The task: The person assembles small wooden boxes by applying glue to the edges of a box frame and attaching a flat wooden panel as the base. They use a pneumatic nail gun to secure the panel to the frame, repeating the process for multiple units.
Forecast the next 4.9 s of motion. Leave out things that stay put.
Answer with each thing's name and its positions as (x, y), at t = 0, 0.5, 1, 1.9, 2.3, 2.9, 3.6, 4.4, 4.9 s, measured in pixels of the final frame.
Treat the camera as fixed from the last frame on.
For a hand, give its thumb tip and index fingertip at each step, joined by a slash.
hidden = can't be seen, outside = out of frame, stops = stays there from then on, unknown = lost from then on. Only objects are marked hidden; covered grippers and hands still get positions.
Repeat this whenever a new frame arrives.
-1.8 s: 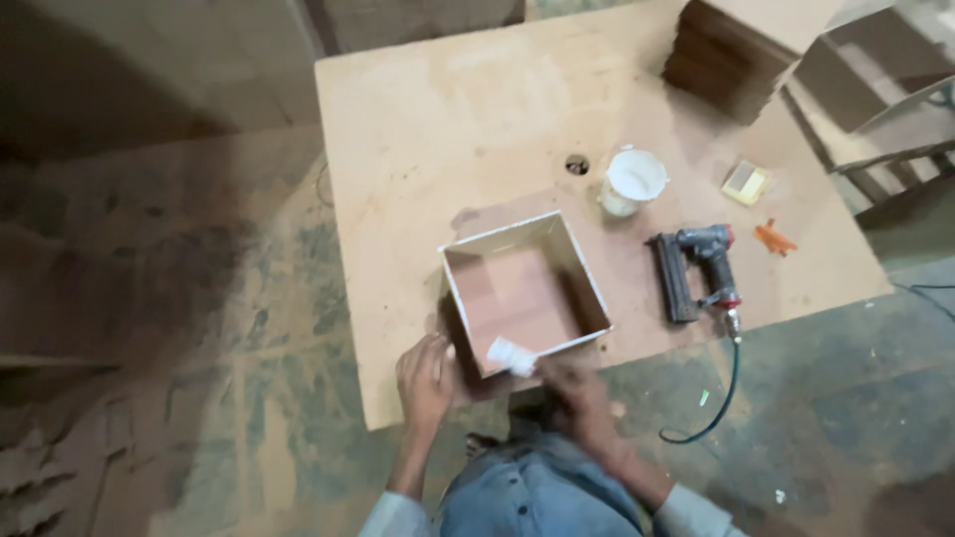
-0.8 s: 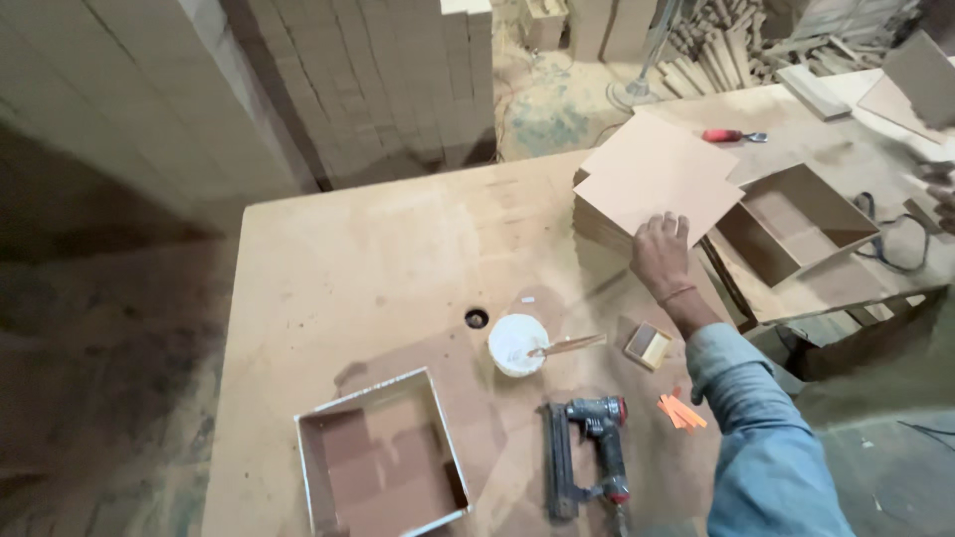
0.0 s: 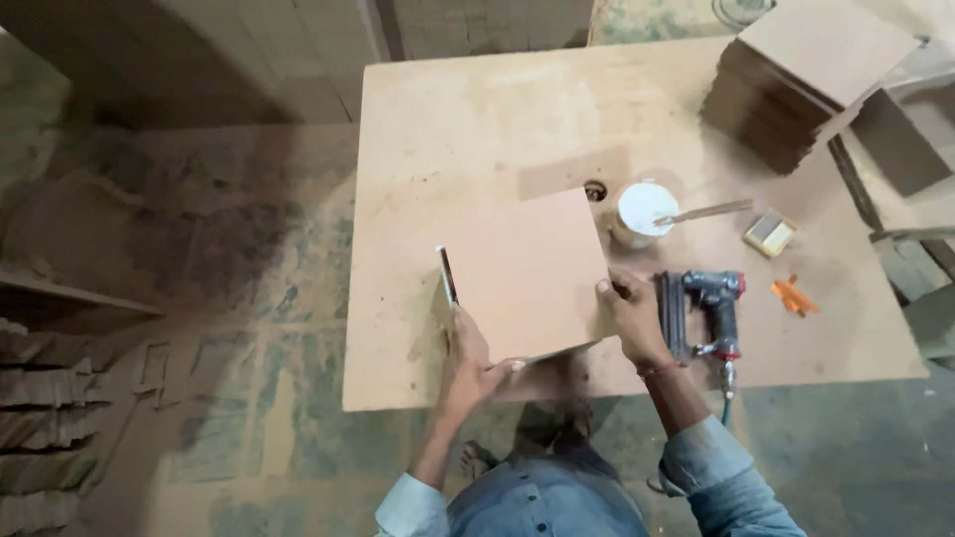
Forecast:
square wooden panel: (528, 277) (517, 288) stops
pneumatic nail gun: (701, 310) (701, 310) (701, 310) (701, 310) (700, 309) (679, 359) (647, 369) (594, 379) (592, 377)
left hand: (522, 360)/(454, 304) (514, 360)/(446, 306) (499, 366)/(448, 323) (486, 371)/(465, 345) (485, 372)/(466, 346) (482, 371)/(471, 349) (484, 368)/(476, 345) stops
right hand: (598, 284)/(589, 271) (571, 291)/(566, 285) (592, 315)/(593, 293) (600, 339)/(596, 324) (697, 312)/(724, 309) (684, 370)/(691, 385) (646, 388)/(653, 393) (598, 405)/(600, 395) (593, 402)/(596, 393)

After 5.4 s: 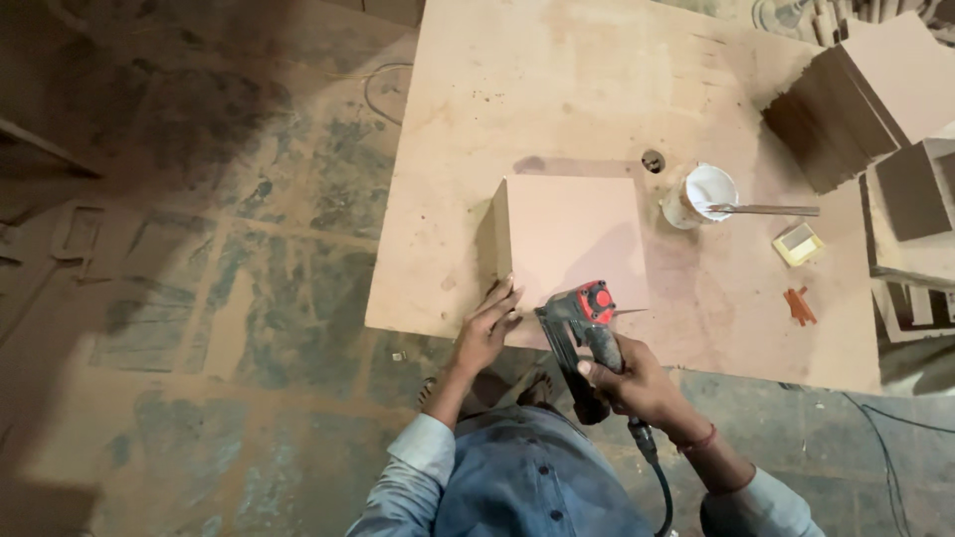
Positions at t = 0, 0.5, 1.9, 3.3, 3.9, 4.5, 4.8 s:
wooden box frame: (563, 255) (563, 255) (583, 264) (547, 276) (556, 278) stops
square wooden panel: (576, 243) (576, 243) (586, 254) (547, 262) (559, 266) stops
pneumatic nail gun: (582, 340) (582, 340) (743, 370) (710, 279) (692, 303) (671, 327) (657, 343)
left hand: (516, 313)/(521, 286) (514, 311)/(525, 286) (670, 250)/(650, 194) (637, 281)/(633, 249) (595, 326)/(584, 296) (577, 345)/(558, 315) (574, 354)/(543, 326)
right hand: (582, 365)/(582, 356) (581, 366)/(580, 357) (724, 379)/(725, 383) (711, 306)/(704, 293) (700, 329)/(686, 310) (687, 351)/(672, 333) (677, 367)/(661, 352)

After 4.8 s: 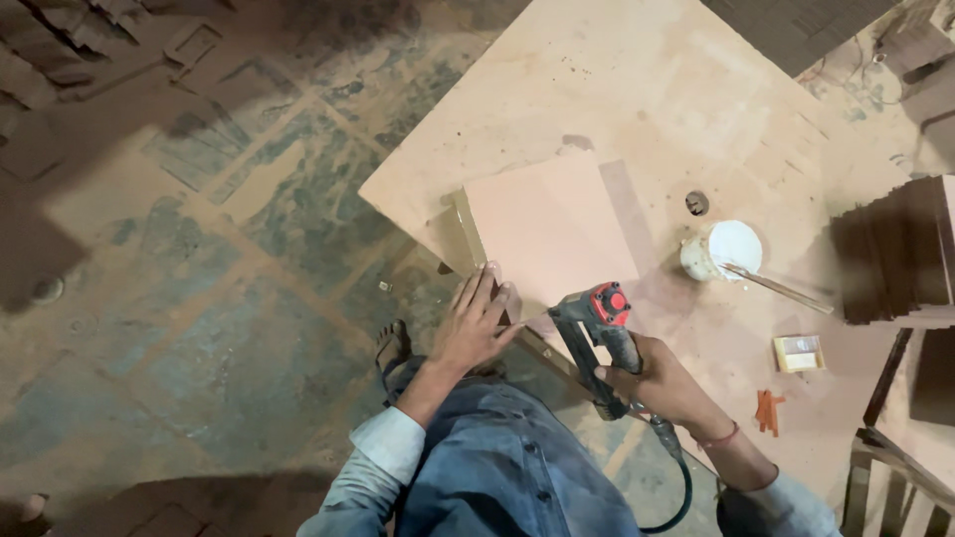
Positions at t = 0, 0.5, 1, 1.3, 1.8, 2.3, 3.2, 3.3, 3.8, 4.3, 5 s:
wooden box frame: (540, 248) (497, 206) (572, 241) (564, 240) stops
square wooden panel: (549, 237) (505, 194) (581, 234) stops
pneumatic nail gun: (595, 340) (648, 351) (682, 358) (685, 333) (682, 332) (643, 334) (604, 337) (593, 338) (603, 347) (644, 357) (635, 373)
left hand: (519, 324)/(504, 283) (395, 157)/(367, 137) (582, 208)/(598, 167) (605, 307)/(620, 269) (598, 305)/(615, 272) (540, 311)/(549, 282) (524, 311)/(538, 286) (522, 312)/(533, 288) (536, 260)/(557, 235) (574, 340)/(569, 334) (568, 404)/(553, 392)
right hand: (603, 375)/(597, 358) (641, 380)/(644, 372) (674, 384)/(674, 366) (679, 360)/(678, 342) (677, 361)/(678, 345) (641, 365)/(640, 348) (607, 371)/(603, 348) (597, 372)/(593, 348) (596, 378)/(601, 370) (641, 370)/(635, 357) (771, 411)/(780, 414)

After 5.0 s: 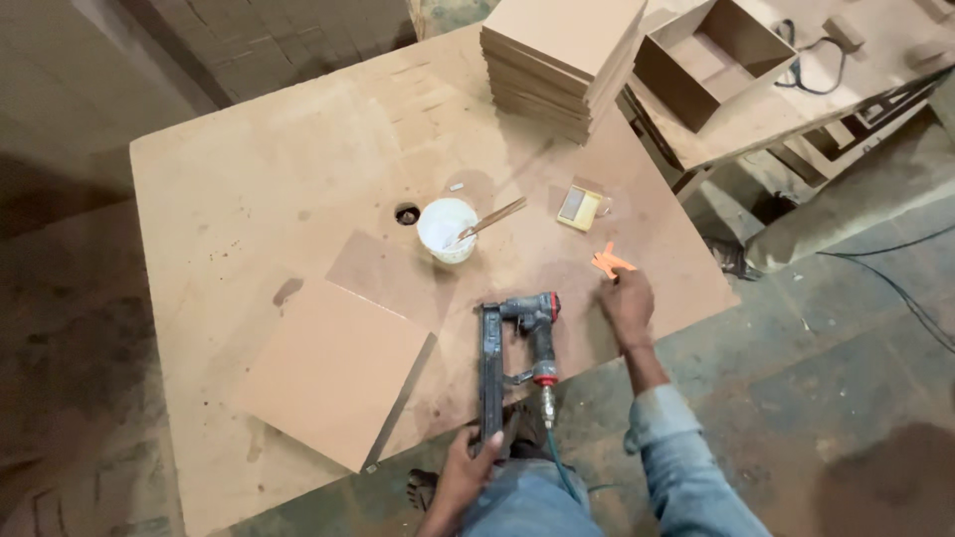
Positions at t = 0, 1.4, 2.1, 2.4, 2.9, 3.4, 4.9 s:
pneumatic nail gun: (518, 346) (523, 350) (520, 354) (518, 353) (517, 350) (517, 341) (436, 402)
orange nail strip: (615, 265) (543, 311) (491, 320) (491, 327) (490, 319) (488, 314) hidden
orange nail strip: (606, 257) (552, 263) stops
left hand: (502, 434)/(494, 430) (514, 444)/(503, 438) (516, 439)/(505, 432) (519, 442)/(500, 430) (505, 415)/(480, 402) (504, 395)/(478, 384) (386, 443)/(355, 412)
right hand: (599, 267)/(607, 258) (559, 313)/(554, 308) (512, 343)/(496, 324) (513, 339)/(490, 316) (524, 335)/(489, 312) (523, 337)/(491, 289) (452, 435)/(463, 423)

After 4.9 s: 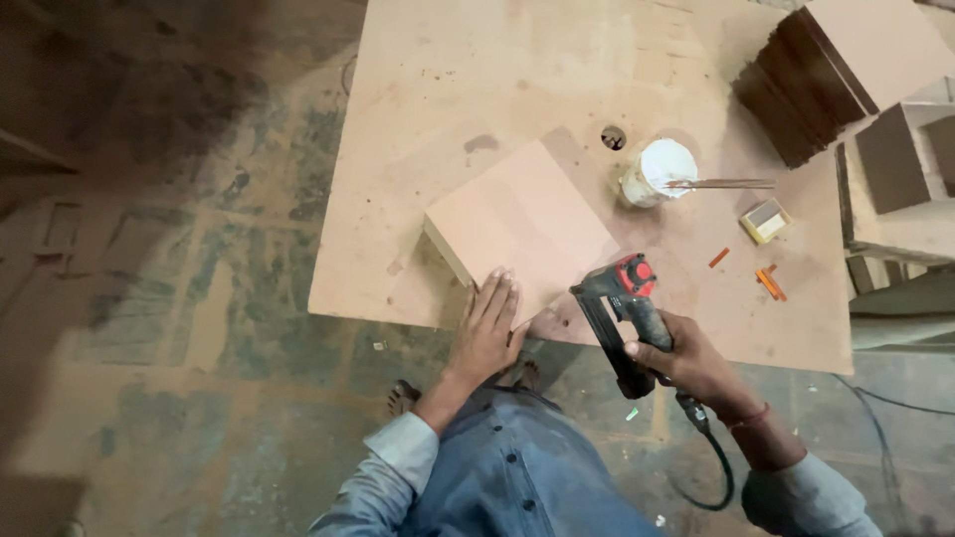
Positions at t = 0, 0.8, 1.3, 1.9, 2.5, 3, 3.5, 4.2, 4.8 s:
wooden box frame: (515, 242) (515, 242) (515, 242) (518, 222) (517, 244) stops
square wooden panel: (522, 231) (522, 231) (522, 231) (518, 209) (521, 234) stops
pneumatic nail gun: (619, 313) (583, 335) (580, 340) (617, 309) (639, 324) (597, 329) (593, 329) (538, 331) (631, 319)
left hand: (524, 326)/(515, 286) (511, 331)/(520, 289) (517, 331)/(523, 290) (475, 266)/(463, 226) (480, 307)/(471, 291) (478, 306)/(472, 289) (469, 304)/(473, 288) (470, 311)/(476, 287) (518, 332)/(504, 285)
right hand: (627, 347)/(632, 342) (600, 372)/(595, 356) (592, 374)/(586, 352) (612, 339)/(620, 334) (640, 354)/(638, 335) (604, 364)/(602, 343) (601, 364)/(597, 340) (546, 369)/(543, 338) (628, 348)/(628, 337)

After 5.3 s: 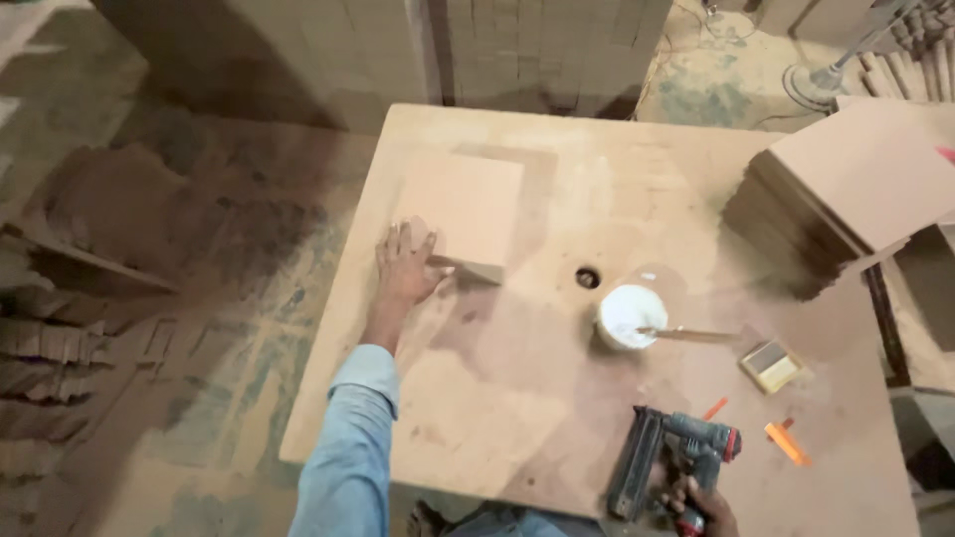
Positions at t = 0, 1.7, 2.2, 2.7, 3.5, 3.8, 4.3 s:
wooden box frame: (454, 224) (442, 170) (442, 170) (442, 170) (424, 142) stops
glue brush: (688, 334) (688, 334) (688, 334) (688, 334) (688, 334) (688, 334) (709, 337)
square wooden panel: (455, 207) (441, 146) (441, 146) (441, 146) (423, 122) stops
pneumatic nail gun: (675, 459) (731, 421) stops
wooden box frame: (922, 283) hidden (484, 338) (482, 361) stops
left hand: (453, 275)/(437, 232) (420, 332)/(415, 303) (366, 380)/(362, 353) (362, 342)/(348, 322) (371, 339)/(360, 324) (371, 334)/(360, 317) (367, 403)/(367, 385)

